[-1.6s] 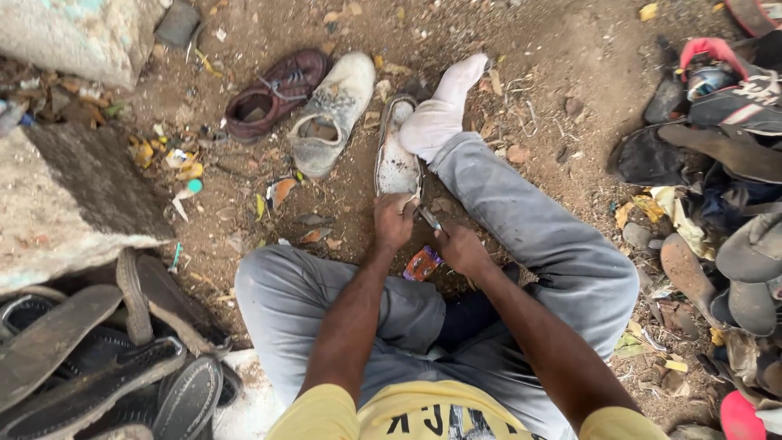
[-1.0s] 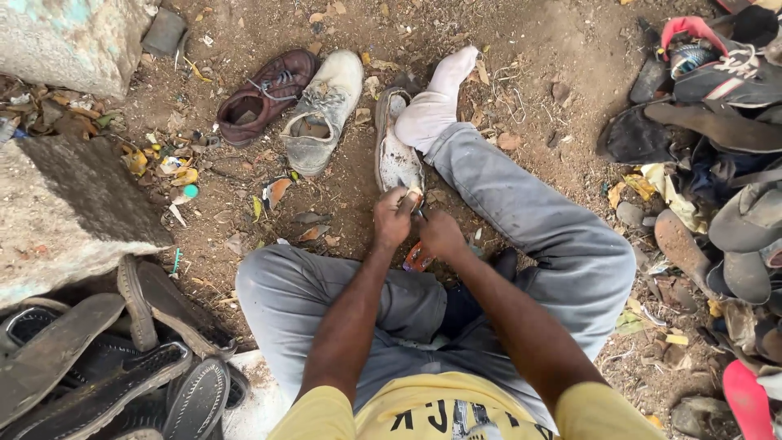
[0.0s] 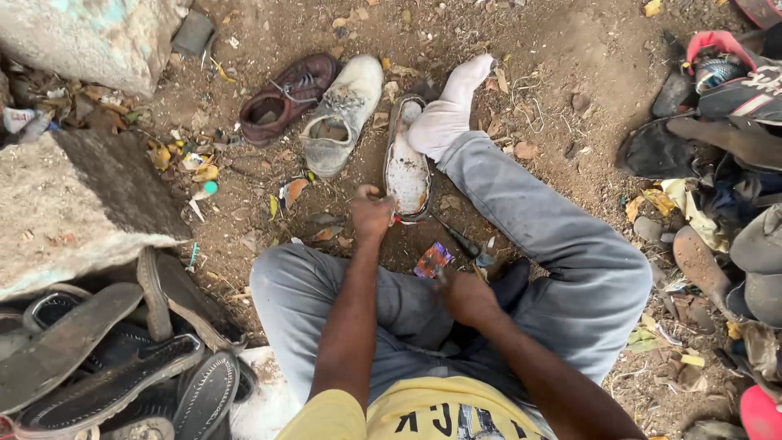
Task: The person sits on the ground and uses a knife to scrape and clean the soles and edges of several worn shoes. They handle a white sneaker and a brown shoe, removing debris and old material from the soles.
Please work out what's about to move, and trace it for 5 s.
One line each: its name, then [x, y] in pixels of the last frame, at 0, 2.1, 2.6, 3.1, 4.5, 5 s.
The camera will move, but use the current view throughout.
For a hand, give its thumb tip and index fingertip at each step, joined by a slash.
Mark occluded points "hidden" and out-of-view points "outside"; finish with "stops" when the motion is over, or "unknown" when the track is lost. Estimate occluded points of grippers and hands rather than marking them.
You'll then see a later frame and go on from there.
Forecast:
knife: [439, 271] [460, 211] [467, 203] [434, 215] [426, 212] [444, 231]
worn shoe sole with white lining: [408, 161] [418, 154] [363, 203] outside hidden hidden
white sneaker: [342, 114] [342, 114] [342, 114] [342, 114] [345, 156] [352, 172]
left hand: [391, 193]/[377, 191] [410, 171]/[388, 174] [344, 232]/[342, 223] [38, 336]/outside [361, 206]/[354, 189] [361, 219]/[352, 205]
right hand: [438, 283]/[447, 280] [468, 236]/[468, 224] [475, 233]/[475, 222] [444, 240]/[448, 233] [434, 239]/[438, 236] [445, 253]/[454, 233]

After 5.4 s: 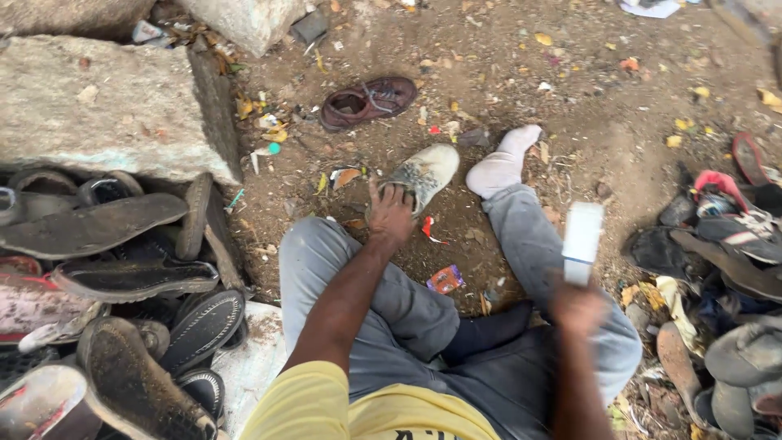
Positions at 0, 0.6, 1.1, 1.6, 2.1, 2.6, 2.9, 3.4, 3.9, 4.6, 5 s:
knife: [580, 247] [591, 233] [601, 221] [430, 239] [441, 236] [480, 216] [478, 221] [460, 232] [457, 220] [451, 196] [452, 193]
white sneaker: [422, 178] [417, 175] [373, 156] [333, 155] stops
brown leather shoe: [368, 103] [368, 103] [368, 103] [359, 103] [388, 107] [423, 193] [419, 192] [419, 186] [419, 193] stops
left hand: [412, 221]/[405, 197] [402, 211]/[402, 216] [378, 187]/[379, 184] [335, 127]/[329, 117] [381, 122]/[369, 114] [434, 227]/[419, 200] [441, 207]/[417, 176] [437, 195]/[421, 183] [440, 190]/[422, 180] stops
right hand: [560, 274]/[573, 284] [641, 291]/[645, 294] [572, 250]/[581, 250] [438, 259]/[442, 256] [447, 255]/[449, 250] [477, 237]/[477, 236] [477, 241]/[480, 236] [458, 248]/[458, 252] [452, 234]/[456, 225] [445, 218]/[452, 213] [446, 212]/[455, 202]

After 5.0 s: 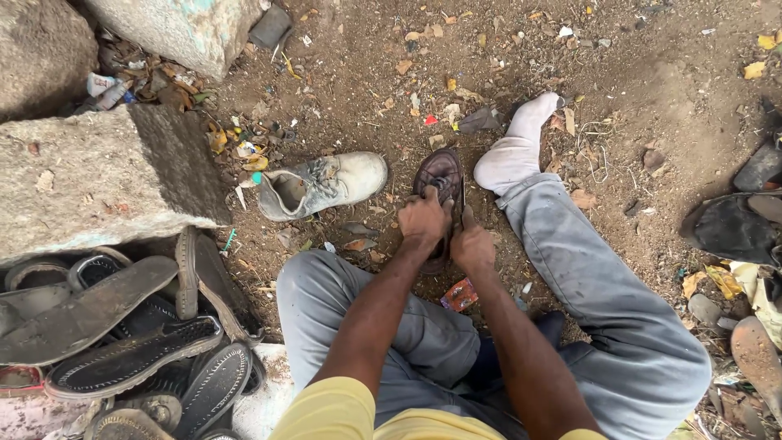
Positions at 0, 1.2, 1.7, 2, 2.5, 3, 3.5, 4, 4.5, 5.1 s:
knife: [463, 202] [463, 240] [451, 237] [450, 233] [450, 239] [452, 247] [457, 248] [447, 247] [457, 264] [454, 269]
right hand: [458, 226]/[468, 211] [462, 258]/[467, 250] [451, 265]/[453, 249] [451, 254]/[452, 244] [457, 264]/[455, 248] [454, 284]/[458, 267] [454, 294]/[460, 282] [452, 285]/[457, 280] [460, 289]/[457, 278] [458, 298]/[455, 293]

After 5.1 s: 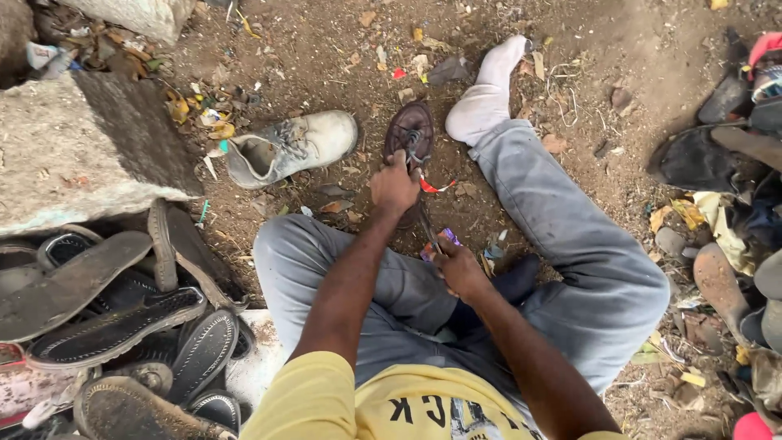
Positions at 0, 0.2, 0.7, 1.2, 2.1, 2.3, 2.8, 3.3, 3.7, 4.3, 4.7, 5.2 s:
knife: [429, 230] [430, 234] [434, 234] [427, 222] [452, 217] [452, 216] [425, 178] [426, 176] [427, 158] [424, 169] [426, 184] [429, 195]
left hand: [417, 171]/[400, 154] [432, 192]/[397, 158] [411, 193]/[398, 192] [415, 194]/[402, 195] [433, 177]/[396, 150] [427, 155]/[390, 132] [415, 154]/[393, 138] [416, 153]/[396, 138] stops
right hand: [434, 258]/[431, 253] [431, 255]/[436, 244] [436, 253]/[440, 234] [434, 251]/[435, 232] [452, 236]/[456, 218] [451, 232]/[457, 219] [429, 205]/[436, 184] [423, 204]/[432, 186] [420, 185]/[429, 171] [421, 192]/[427, 183] [424, 198]/[427, 186] [429, 214]/[429, 212]

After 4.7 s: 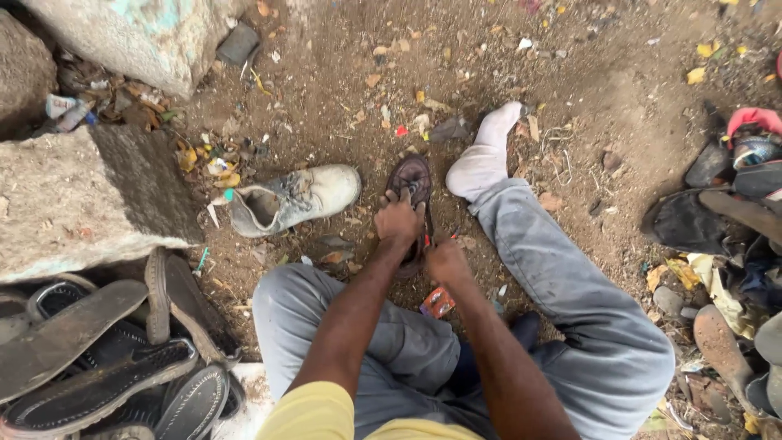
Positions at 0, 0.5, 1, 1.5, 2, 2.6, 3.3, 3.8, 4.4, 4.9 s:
knife: [431, 227] [434, 238] [442, 259] [443, 243] [427, 232] [430, 243] [451, 273] [434, 277] [451, 273] [447, 273]
brown leather shoe: [409, 193] [412, 186] [415, 187] [404, 195] [403, 190] [406, 183] [401, 191] [395, 199] [411, 202] [402, 199]
left hand: [423, 200]/[404, 184] [425, 198]/[406, 182] [435, 216]/[389, 182] [416, 210]/[391, 199] [417, 209]/[401, 206] [417, 213]/[403, 206] [412, 214]/[386, 204] [408, 234]/[393, 234] [422, 245]/[400, 231] [417, 239]/[403, 237]
right hand: [428, 242]/[432, 230] [433, 257]/[433, 255] [439, 277]/[439, 262] [443, 266]/[446, 246] [430, 263]/[436, 247] [430, 274]/[435, 259] [449, 301]/[455, 295] [436, 303]/[439, 292] [449, 296]/[450, 287] [447, 293]/[450, 278]

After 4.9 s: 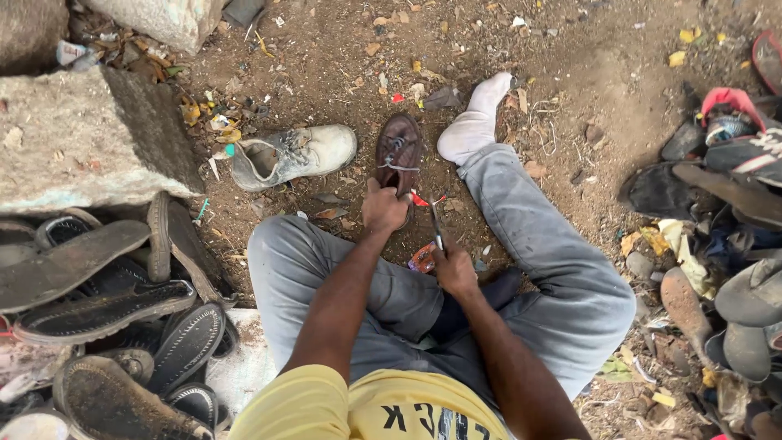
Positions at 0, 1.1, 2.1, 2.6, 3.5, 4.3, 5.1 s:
knife: [437, 229] [418, 218] [421, 218] [421, 221] [419, 223] [423, 219] [436, 207]
brown leather shoe: [398, 159] [387, 151] [400, 148] [405, 149] [388, 147] [390, 142] [366, 156]
left hand: [411, 197]/[397, 196] [407, 188]/[395, 196] [412, 190]/[402, 196] [415, 188]/[404, 192] [411, 187]/[400, 190] [408, 184]/[395, 188] [359, 165]/[350, 180]
right hand: [436, 247]/[440, 234] [419, 242]/[423, 230] [420, 235]/[419, 242] [419, 242]/[418, 245] [421, 246]/[424, 238] [423, 245]/[427, 244] [360, 231]/[352, 198]

